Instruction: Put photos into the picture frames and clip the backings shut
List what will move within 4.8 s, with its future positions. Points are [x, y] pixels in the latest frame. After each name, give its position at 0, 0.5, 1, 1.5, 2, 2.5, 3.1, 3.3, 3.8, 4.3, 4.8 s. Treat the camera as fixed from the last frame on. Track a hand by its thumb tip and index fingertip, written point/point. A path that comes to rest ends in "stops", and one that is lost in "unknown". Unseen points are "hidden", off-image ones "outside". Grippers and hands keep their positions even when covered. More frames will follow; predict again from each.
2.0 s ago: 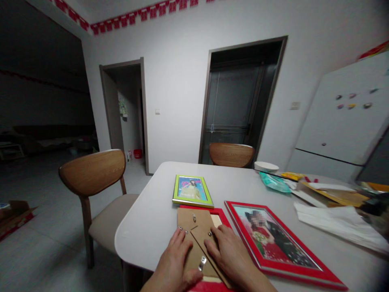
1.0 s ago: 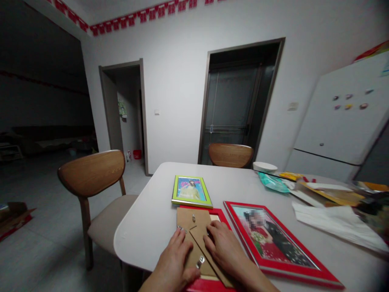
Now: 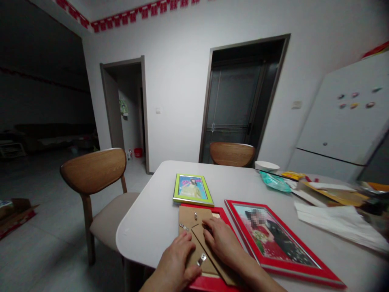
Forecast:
brown backing board of the red frame: [201, 241] [200, 242] [200, 241] [200, 241] [201, 241] [198, 238] [181, 230] [169, 234] [161, 236] stops
left hand: [197, 272]/[198, 247] [197, 269]/[200, 262] [197, 275]/[198, 256] [197, 276]/[198, 256] [198, 269]/[200, 258] [192, 267]/[190, 237] [172, 258]/[171, 230] [159, 260]/[159, 233] [152, 255]/[153, 233] [211, 267]/[210, 241] [212, 272]/[213, 249]
right hand: [207, 229]/[202, 223] [185, 222]/[185, 224] [197, 216]/[196, 218] [197, 221]/[190, 222] [208, 271]/[191, 246] [209, 249]/[207, 228] [192, 258]/[186, 240] [174, 257]/[173, 243] [179, 245]/[178, 239] [211, 234]/[208, 230] [216, 240]/[212, 234]

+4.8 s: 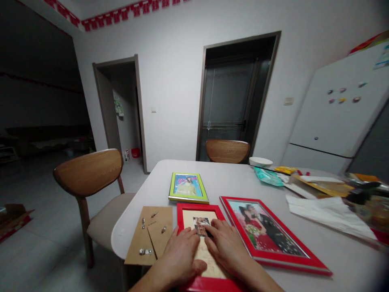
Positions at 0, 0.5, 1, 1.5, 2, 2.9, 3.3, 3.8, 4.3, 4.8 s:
red picture frame: [204, 241] [200, 243] [207, 233] [208, 239] [205, 244] [201, 246] [200, 243] [197, 240] [196, 236] [199, 237]
brown backing board of the red frame: [152, 234] [152, 234] [152, 234] [152, 234] [150, 238] [203, 237] [204, 240] [197, 237] [195, 235] [199, 236]
left hand: [205, 269]/[206, 246] [190, 262]/[186, 230] [187, 248]/[182, 218] [192, 252]/[192, 233] [144, 273]/[152, 239] [227, 279]/[234, 269] outside/[204, 251] outside/[192, 253] [195, 289]/[194, 265] [194, 289]/[193, 261]
right hand: [210, 237]/[206, 231] [225, 240]/[216, 222] [229, 225]/[226, 203] [227, 229]/[222, 215] [224, 235]/[220, 222] [235, 251]/[230, 248] [225, 269]/[224, 244] [211, 267]/[208, 240] [207, 256]/[199, 250] [209, 265]/[199, 253]

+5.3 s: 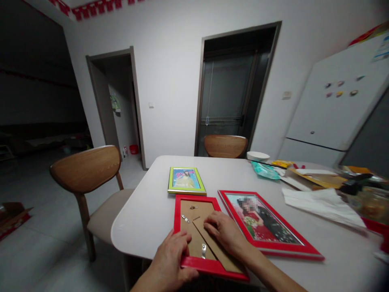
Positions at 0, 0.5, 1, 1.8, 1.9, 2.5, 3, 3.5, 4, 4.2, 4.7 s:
red picture frame: [201, 232] [201, 231] [203, 232] [202, 232] [201, 232] [201, 232] [201, 229] [210, 212] [262, 207] [262, 209] [258, 212]
left hand: [195, 281]/[192, 250] [194, 280]/[191, 240] [194, 277]/[191, 239] [194, 280]/[193, 244] [193, 281]/[192, 250] [193, 285]/[194, 253] [201, 259]/[207, 259] [214, 220]/[210, 214] [250, 224]/[239, 202] [254, 236]/[247, 213] [210, 207]/[204, 190]
right hand: [207, 223]/[206, 229] [207, 216]/[205, 219] [218, 224]/[219, 234] [187, 221]/[188, 230] [188, 219]/[187, 224] [193, 204]/[197, 207] [203, 195]/[204, 203] [220, 218]/[213, 211] [275, 198]/[273, 188] [274, 200]/[268, 193] [266, 200]/[262, 193]

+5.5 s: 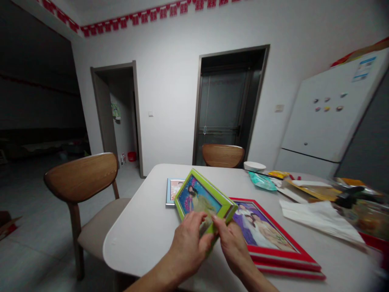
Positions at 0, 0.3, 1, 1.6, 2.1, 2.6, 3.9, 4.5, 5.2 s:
lime green picture frame: [202, 204] [197, 232] [193, 247] [194, 245] [195, 249] [196, 249] stops
brown backing board of the green frame: hidden [197, 229] [193, 246] [193, 244] [195, 248] [197, 248] stops
left hand: [210, 233]/[210, 218] [185, 232]/[184, 215] [173, 268]/[169, 235] [173, 264]/[173, 233] [172, 269]/[173, 239] [174, 266]/[175, 237] [175, 269]/[176, 239] stops
right hand: [212, 212]/[205, 206] [208, 273]/[192, 241] [201, 244]/[194, 238] [210, 234]/[206, 242] [205, 225]/[202, 231] [190, 217]/[189, 221] [205, 278]/[191, 260] [202, 278]/[196, 269] [198, 277]/[191, 260]

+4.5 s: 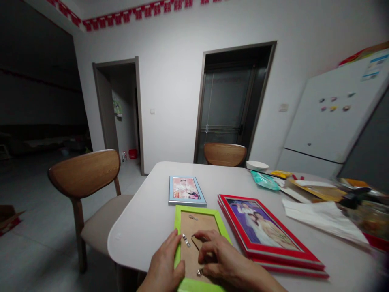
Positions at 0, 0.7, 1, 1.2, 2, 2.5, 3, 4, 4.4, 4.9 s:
brown backing board of the green frame: [202, 244] [202, 243] [202, 243] [203, 244] [195, 237] [193, 239] [192, 240] stops
left hand: [177, 264]/[181, 236] [177, 262]/[181, 236] [178, 262]/[182, 236] [181, 264]/[182, 236] [180, 256]/[176, 222] [182, 256]/[178, 226] [181, 256]/[178, 227] [181, 258]/[184, 233] [181, 256]/[184, 232] [173, 233]/[175, 224]
right hand: [207, 274]/[200, 265] [202, 273]/[195, 256] [207, 255]/[200, 245] [209, 252]/[197, 237] [202, 242]/[192, 232] [202, 246]/[190, 233] [202, 247]/[190, 235] [201, 247]/[194, 240] [201, 242]/[196, 238] [214, 236]/[211, 222]

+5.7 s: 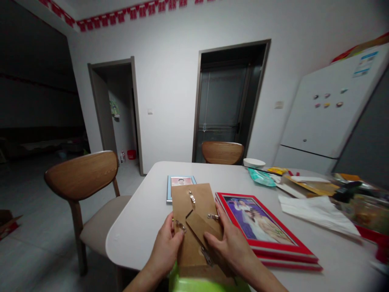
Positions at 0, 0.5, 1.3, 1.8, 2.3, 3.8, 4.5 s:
lime green picture frame: [202, 248] [202, 248] [200, 248] [200, 247] [204, 249] [207, 249] [211, 247]
brown backing board of the green frame: [197, 226] [197, 242] [200, 246] [200, 245] [180, 225] [154, 225] [171, 216]
left hand: [185, 229]/[185, 213] [188, 256]/[175, 225] [184, 251]/[188, 233] [182, 247]/[182, 224] [167, 218]/[164, 205] [140, 214]/[139, 202] unknown
right hand: [209, 231]/[214, 202] [210, 264]/[207, 237] [218, 261]/[210, 257] [212, 252]/[204, 243] [201, 229]/[197, 221] [202, 256]/[205, 254] [227, 232]/[223, 221]

